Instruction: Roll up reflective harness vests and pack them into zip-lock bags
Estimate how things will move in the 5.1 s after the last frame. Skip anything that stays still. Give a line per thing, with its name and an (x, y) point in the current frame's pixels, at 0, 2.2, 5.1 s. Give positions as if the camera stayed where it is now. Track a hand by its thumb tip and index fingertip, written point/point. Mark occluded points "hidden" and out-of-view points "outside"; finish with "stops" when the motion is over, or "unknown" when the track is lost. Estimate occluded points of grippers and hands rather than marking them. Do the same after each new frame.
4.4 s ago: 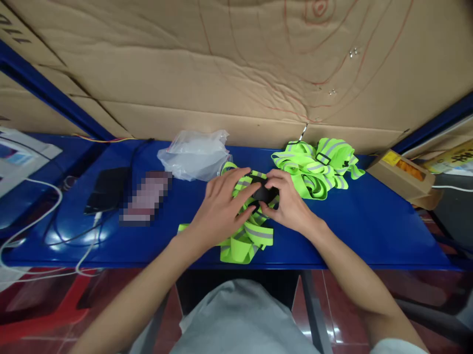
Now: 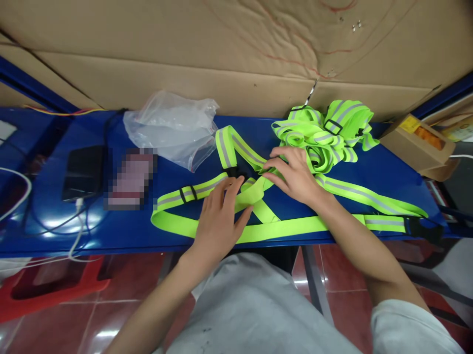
neon green reflective harness vest: (255, 195) (261, 198) (238, 196)
left hand: (250, 206)/(245, 180) (67, 156)/(87, 154) unknown
right hand: (265, 172)/(266, 167) (290, 196)/(289, 181) (400, 207)/(411, 194)

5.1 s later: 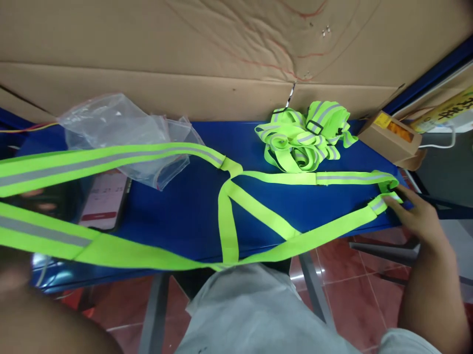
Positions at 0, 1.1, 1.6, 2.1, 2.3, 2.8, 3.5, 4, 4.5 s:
neon green reflective harness vest: (229, 202) (229, 198) (228, 196) (230, 197) (246, 196) (241, 197) (237, 206) (239, 201) (214, 191)
right hand: (382, 199)/(390, 184) (418, 196)/(422, 190) (432, 179)/(422, 174) (339, 181)/(329, 157) (272, 173)/(248, 147) (262, 168)/(243, 154) (244, 181)/(232, 160) (248, 202)/(242, 145) (252, 167)/(249, 180)

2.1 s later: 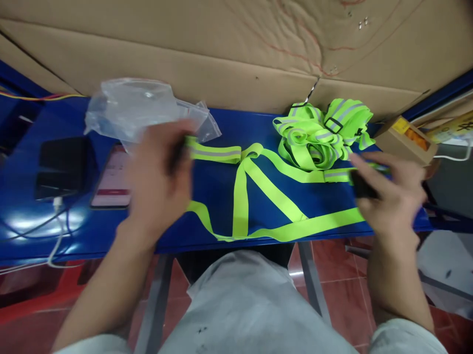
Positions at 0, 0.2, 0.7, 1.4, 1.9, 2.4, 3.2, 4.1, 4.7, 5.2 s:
neon green reflective harness vest: (244, 187) (261, 187) (256, 188) (251, 196) (259, 190) (255, 172) (259, 191) (269, 211) (256, 200) (250, 204)
right hand: (356, 182)/(352, 156) (289, 168)/(269, 139) (279, 162)/(262, 146) (260, 173)/(251, 150) (265, 193)/(266, 136) (291, 154)/(276, 169) (274, 172)/(244, 147) (296, 167)/(271, 158) (287, 181)/(270, 171) (276, 175)/(267, 176)

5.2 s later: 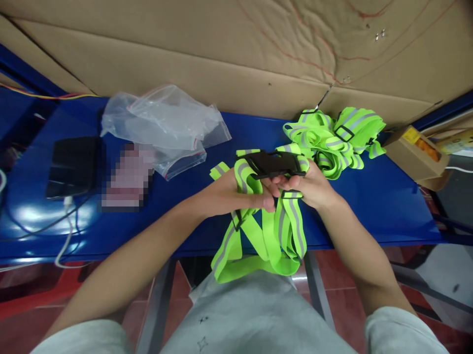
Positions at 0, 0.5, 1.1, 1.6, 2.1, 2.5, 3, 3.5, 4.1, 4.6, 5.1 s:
neon green reflective harness vest: (265, 211) (261, 207) (255, 207) (247, 212) (277, 145) (255, 203) (251, 195) (252, 196) (257, 195) (290, 155) (329, 147)
left hand: (278, 206)/(275, 199) (275, 176)/(271, 181) (279, 185)/(274, 172) (275, 184)/(271, 168) (320, 181)/(337, 163) (284, 194)/(289, 186) (261, 147)/(290, 173) (266, 152)/(286, 182) (282, 174)/(286, 199) (286, 211)/(295, 202) (278, 194)/(284, 170)
right hand: (294, 183)/(280, 183) (277, 171)/(270, 183) (267, 183)/(263, 156) (261, 182)/(260, 169) unknown

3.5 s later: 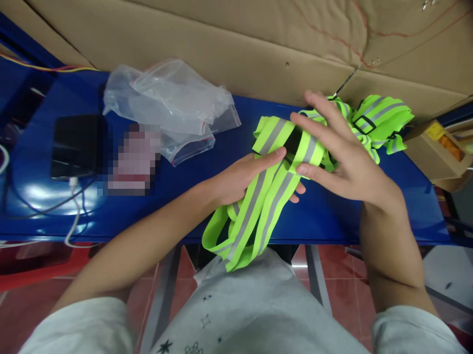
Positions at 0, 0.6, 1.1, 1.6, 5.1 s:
neon green reflective harness vest: (266, 187) (271, 186) (315, 144) (359, 138) (331, 132)
left hand: (286, 139)/(302, 175) (302, 165)/(301, 192) (305, 205)/(312, 196) (295, 187)/(301, 161) (333, 179)/(341, 174)
right hand: (297, 171)/(287, 121) (294, 166)/(282, 159) (339, 133)/(364, 103) (431, 127)/outside unknown

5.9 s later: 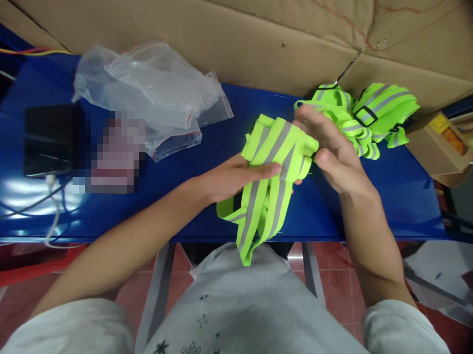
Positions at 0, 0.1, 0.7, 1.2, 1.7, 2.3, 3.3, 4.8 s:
neon green reflective harness vest: (270, 177) (268, 183) (297, 154) (303, 149) (339, 122) (331, 134) (317, 124) (268, 184)
left hand: (288, 168)/(295, 170) (292, 173)/(297, 173) (303, 184)/(306, 192) (297, 195)/(291, 177) (279, 183)/(271, 169) (259, 198)/(269, 203) (293, 208)/(303, 167) unknown
right hand: (309, 162)/(299, 116) (296, 164)/(284, 139) (319, 136)/(310, 134) (332, 135)/(333, 132) (387, 118)/(376, 106) (363, 133)/(349, 122) (338, 154)/(334, 107) (279, 191)/(277, 178)

